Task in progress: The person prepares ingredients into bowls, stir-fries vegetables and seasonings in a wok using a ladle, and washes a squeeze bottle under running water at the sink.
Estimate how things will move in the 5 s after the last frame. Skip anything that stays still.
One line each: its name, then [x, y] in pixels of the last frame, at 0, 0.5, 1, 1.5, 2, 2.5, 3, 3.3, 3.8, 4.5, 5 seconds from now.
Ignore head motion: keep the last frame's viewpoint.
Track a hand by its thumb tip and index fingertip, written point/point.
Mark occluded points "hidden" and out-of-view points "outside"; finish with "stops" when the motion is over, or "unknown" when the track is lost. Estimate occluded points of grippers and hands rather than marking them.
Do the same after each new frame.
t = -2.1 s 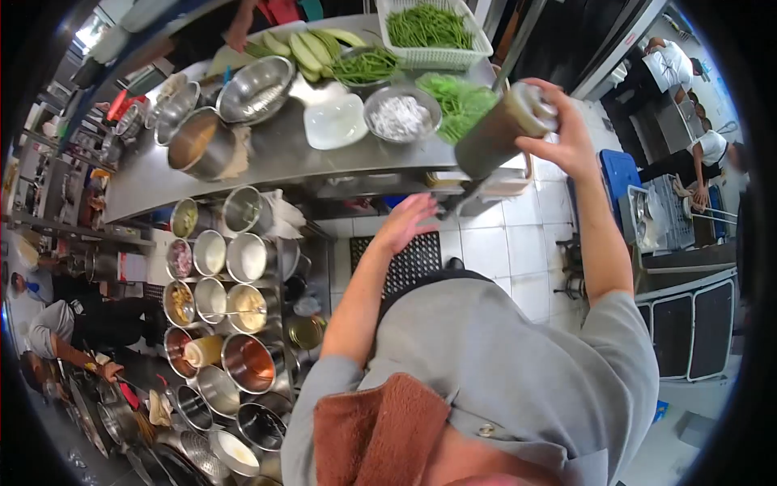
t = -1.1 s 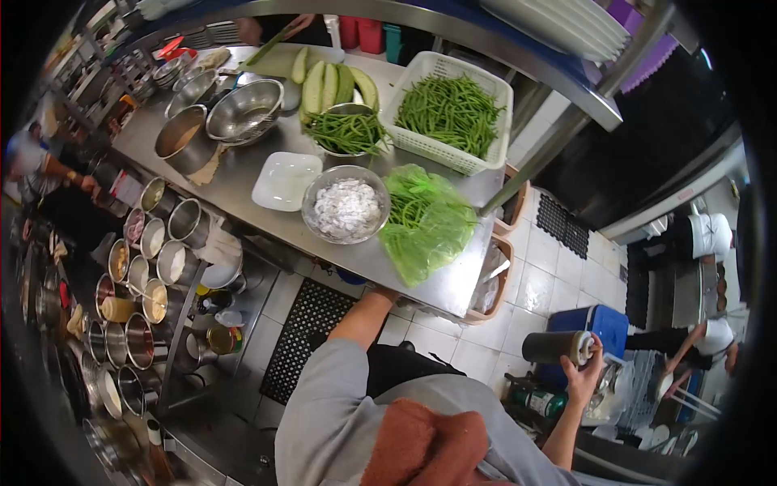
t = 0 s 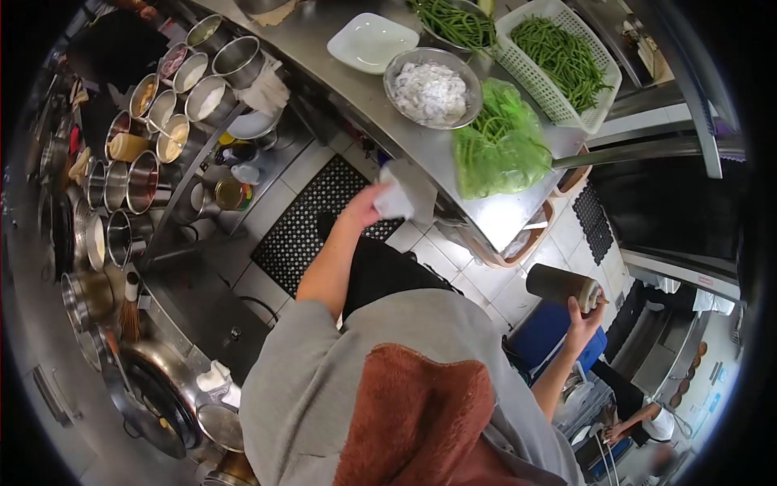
squeeze bottle of dark sauce: [562, 287] [568, 273] [556, 261] [531, 254] [524, 257] [517, 260] [511, 252] [513, 250] [511, 249] [513, 241] [514, 219]
white paper towel: [406, 193] [236, 127] outside [201, 62] [222, 44] [237, 38] [243, 48] [240, 47] stops
left hand: [389, 185]/[399, 186] [199, 99]/[217, 91] outside [208, 33]/[212, 22] [219, 39]/[230, 29] [230, 45]/[226, 35] [231, 58]/[233, 56] [226, 68]/[235, 58] [233, 58]/[236, 51] [234, 59]/[240, 58] [240, 64]/[245, 59]
right hand: [572, 298]/[595, 285] [581, 284]/[600, 273] [576, 276]/[601, 282] [552, 273]/[580, 283] [545, 276]/[573, 283] [536, 280]/[566, 286] [531, 268]/[558, 274] [533, 266]/[562, 272] [528, 264]/[559, 270] [532, 257]/[560, 261] [535, 233]/[563, 238]

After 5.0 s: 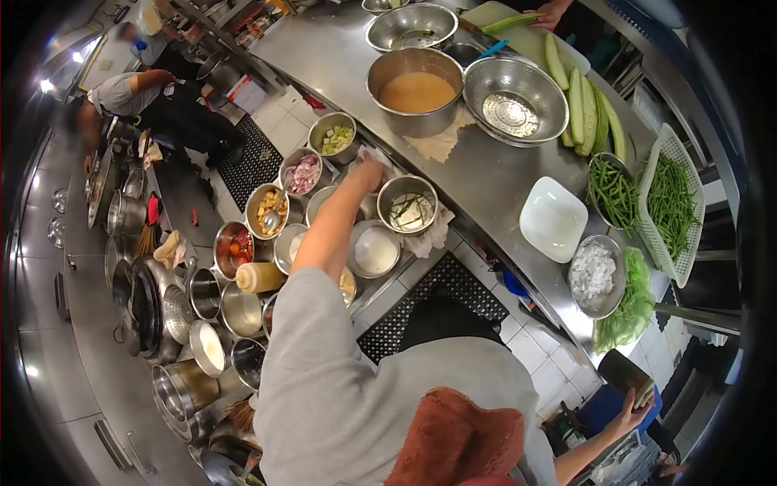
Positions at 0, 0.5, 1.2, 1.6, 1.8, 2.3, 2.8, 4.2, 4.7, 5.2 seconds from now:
squeeze bottle of dark sauce: [625, 377] [624, 378] [621, 386] [620, 393] [617, 399] [620, 396] [626, 408] [646, 457] [691, 411] hidden
white paper towel: [374, 158] [375, 152] [393, 170] [372, 180] [396, 169] [373, 161] [359, 162] hidden hidden hidden
left hand: [383, 185]/[386, 177] [370, 171]/[376, 158] [384, 198]/[394, 183] [365, 186]/[370, 182] [382, 180]/[390, 168] [372, 173]/[375, 164] [354, 175]/[364, 159] [616, 348]/[616, 329] [694, 391]/[687, 399] unknown
right hand: [636, 392]/[649, 388] [634, 393]/[646, 388] [631, 400]/[644, 397] [630, 407]/[643, 405] [626, 412]/[638, 410] [629, 410]/[642, 408] [628, 419]/[647, 418] [642, 462]/[651, 462] [694, 418]/[698, 418] unknown

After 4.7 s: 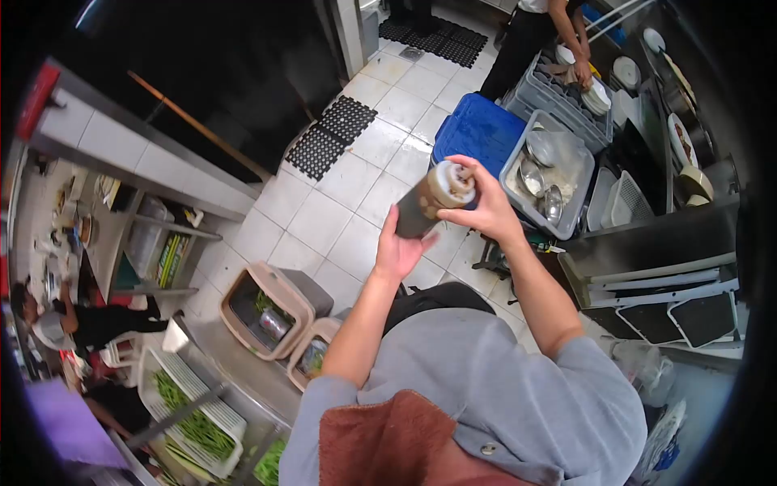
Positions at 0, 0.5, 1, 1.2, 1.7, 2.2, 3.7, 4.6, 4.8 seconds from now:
squeeze bottle of dark sauce: [433, 200] [423, 33] outside outside outside outside outside stops
left hand: [386, 208]/[412, 200] [403, 39]/[416, 43] outside outside outside outside outside stops
right hand: [444, 214]/[451, 160] [419, 15]/[426, 7] outside outside outside outside outside stops

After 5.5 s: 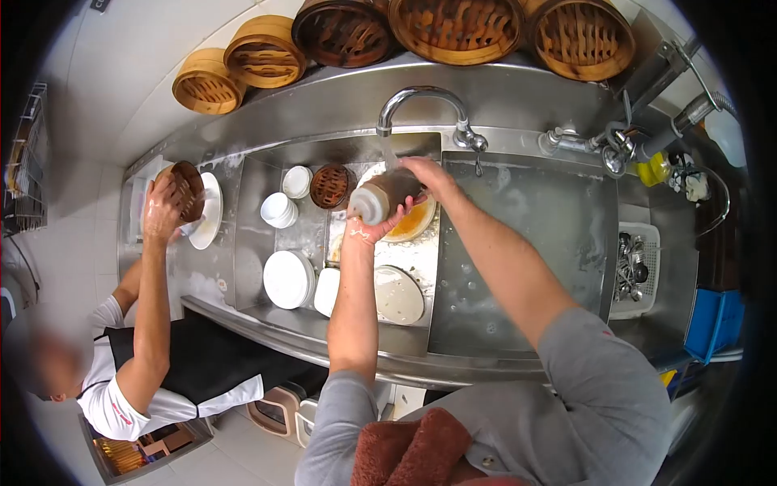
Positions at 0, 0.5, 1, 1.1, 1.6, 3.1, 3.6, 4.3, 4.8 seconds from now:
squeeze bottle of dark sauce: [387, 194] [386, 184] [402, 197] [402, 195] hidden [394, 186] [400, 190] [380, 178] [383, 171]
left hand: [366, 181]/[392, 178] [390, 183]/[368, 170] [409, 190]/[388, 171] [412, 186]/[386, 166] [398, 169]/[370, 168] [404, 198]/[382, 161] [405, 202]/[386, 169] [390, 184]/[365, 157] [369, 155]/[350, 142]
right hand: [394, 163]/[392, 166] [416, 164]/[407, 172] [369, 186]/[371, 164] [365, 183]/[369, 165] [363, 175]/[366, 166] [388, 173]/[384, 166] [387, 180]/[384, 166] [383, 155]/[387, 157] [420, 159]/[406, 167]

